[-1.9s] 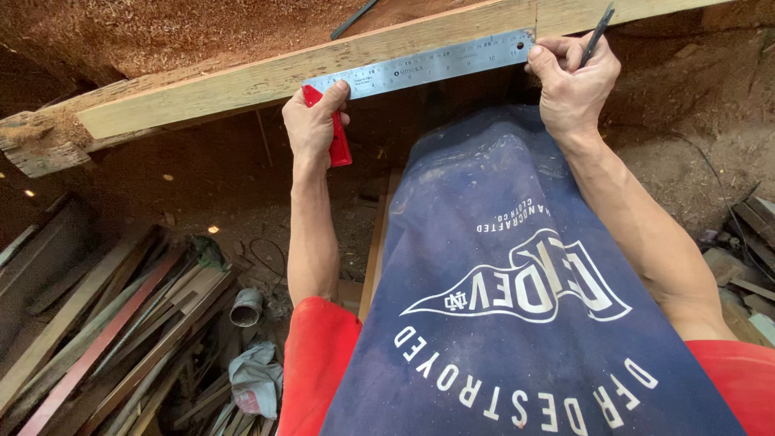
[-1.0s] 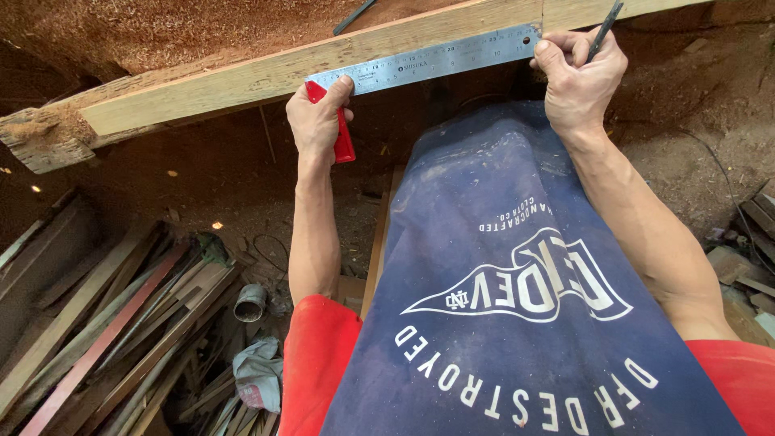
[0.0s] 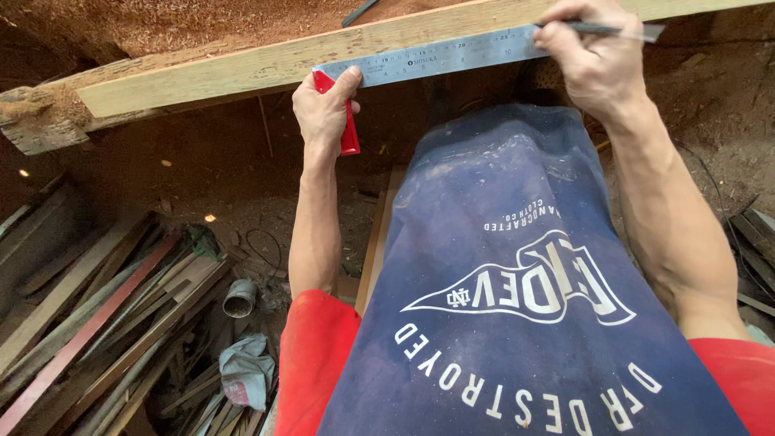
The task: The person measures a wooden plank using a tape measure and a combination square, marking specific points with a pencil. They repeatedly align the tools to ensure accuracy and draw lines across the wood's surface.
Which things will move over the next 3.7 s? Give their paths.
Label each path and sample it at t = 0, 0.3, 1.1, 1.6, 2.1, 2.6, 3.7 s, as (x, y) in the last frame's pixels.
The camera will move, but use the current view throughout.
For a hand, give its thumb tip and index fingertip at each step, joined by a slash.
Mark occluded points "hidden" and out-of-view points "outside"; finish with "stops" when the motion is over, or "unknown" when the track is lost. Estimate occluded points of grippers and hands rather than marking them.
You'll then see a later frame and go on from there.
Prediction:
dark pencil: (599, 29) (549, 15) (550, 18) (550, 13) hidden hidden hidden
right hand: (561, 25)/(544, 32) (535, 25)/(525, 29) (533, 30)/(519, 31) (539, 27)/(527, 26) (552, 1)/(543, 14) (554, 12)/(536, 21) (546, 8)/(542, 35)

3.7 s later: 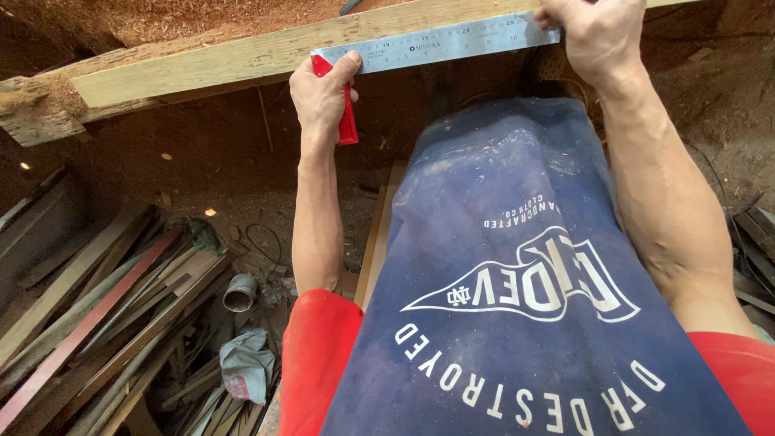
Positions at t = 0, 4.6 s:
steel square with red handle: (418, 47) (445, 51)
left hand: (355, 54)/(351, 65) (389, 54)/(380, 70)
right hand: outside/(548, 18) (559, 8)/(563, 20)

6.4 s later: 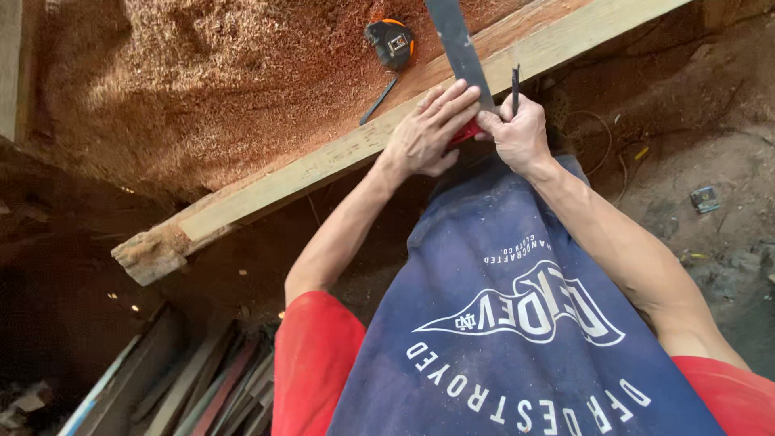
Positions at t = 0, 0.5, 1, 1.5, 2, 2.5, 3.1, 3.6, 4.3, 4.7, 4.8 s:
dark pencil: (516, 90) (520, 86) (525, 92) (531, 110) (520, 124) (524, 109) (557, 102) (557, 105) (526, 120) (525, 118) (540, 120)
right hand: (480, 111)/(508, 121) (484, 108)/(512, 121) (508, 95)/(514, 112) (507, 93)/(509, 88) (501, 105)/(498, 99) (500, 93)/(500, 86) (527, 92)/(529, 88) (525, 92)/(528, 90) (507, 102)/(505, 97) (508, 105)/(505, 101) (518, 108)/(515, 101)

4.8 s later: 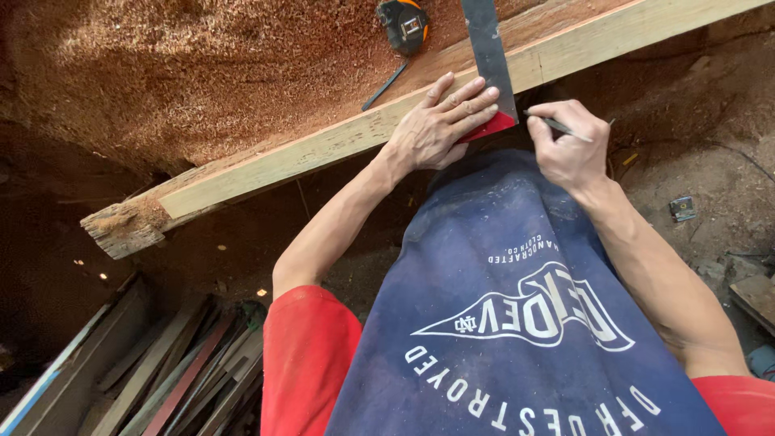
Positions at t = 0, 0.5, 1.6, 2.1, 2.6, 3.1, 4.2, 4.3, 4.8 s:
steel square with red handle: (490, 57) (505, 53) (510, 54) (509, 54) (509, 51) (508, 53) outside outside outside
dark pencil: (558, 126) (591, 106) (578, 102) (568, 99) (566, 110) (559, 85) outside outside (600, 65)
black and orange tape measure: (403, 25) (403, 25) (403, 25) (403, 25) (403, 25) (403, 25) (405, 3) outside (424, 7)
left hand: (464, 148)/(497, 105) (477, 144)/(511, 98) (480, 145)/(515, 99) (481, 145)/(515, 99) (479, 143)/(514, 97) (476, 144)/(512, 99) (442, 17)/outside (440, 9)/outside (419, 3)/outside
right hand: (536, 112)/(535, 105) (560, 89)/(562, 88) (549, 86)/(551, 81) (540, 82)/(547, 75) (546, 92)/(545, 87) (540, 79)/(538, 74) unknown

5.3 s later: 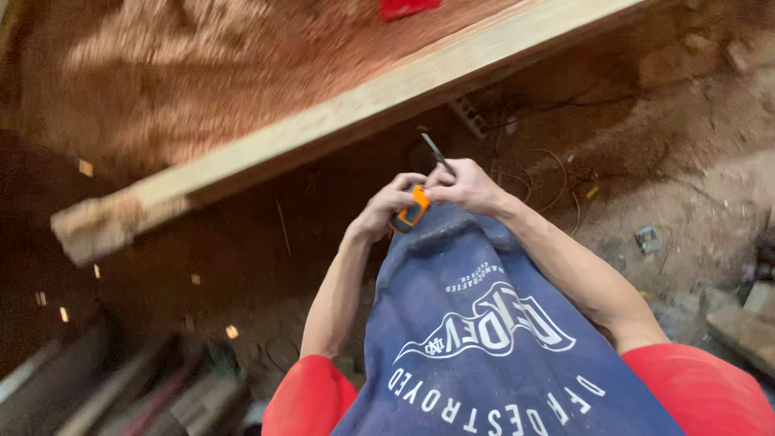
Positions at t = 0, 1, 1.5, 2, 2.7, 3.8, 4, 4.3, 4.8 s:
dark pencil: (437, 154) (533, 90) (534, 83) (529, 83) (538, 85) (530, 87) (526, 85) (463, 90) (352, 124)
black and orange tape measure: (409, 210) (300, 182) (310, 166) (313, 165) (318, 167) (322, 171) (322, 170) (321, 170) (312, 173)
left hand: (409, 198)/(424, 181) (320, 164)/(312, 168) (328, 150)/(316, 161) (335, 152)/(318, 165) (339, 151)/(321, 164) (341, 153)/(325, 165) (340, 153)/(324, 166) (334, 150)/(319, 164) (322, 153)/(306, 169)
right hand: (429, 195)/(434, 192) (496, 87)/(515, 100) (495, 85)/(518, 98) (486, 90)/(509, 100) (494, 87)/(520, 100) (492, 92)/(501, 98) (494, 94)/(507, 104) (443, 112)/(451, 115) (350, 139)/(351, 134)

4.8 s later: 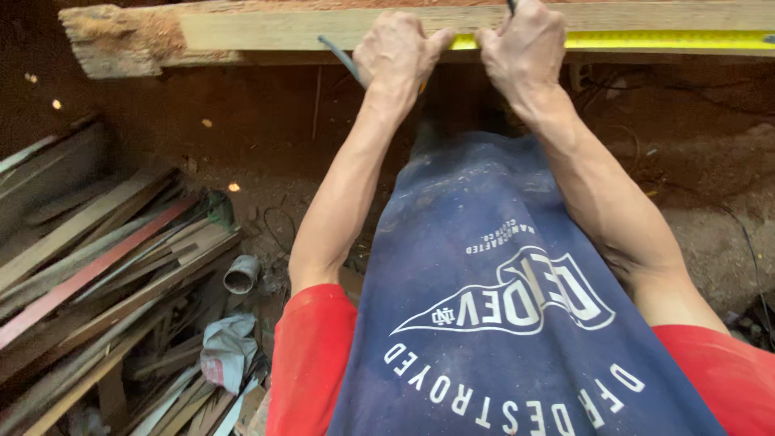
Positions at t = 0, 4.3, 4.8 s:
black and orange tape measure: (426, 58) (305, 52) (295, 53)
left hand: (452, 34)/(417, 48) (268, 50)/(274, 45) unknown

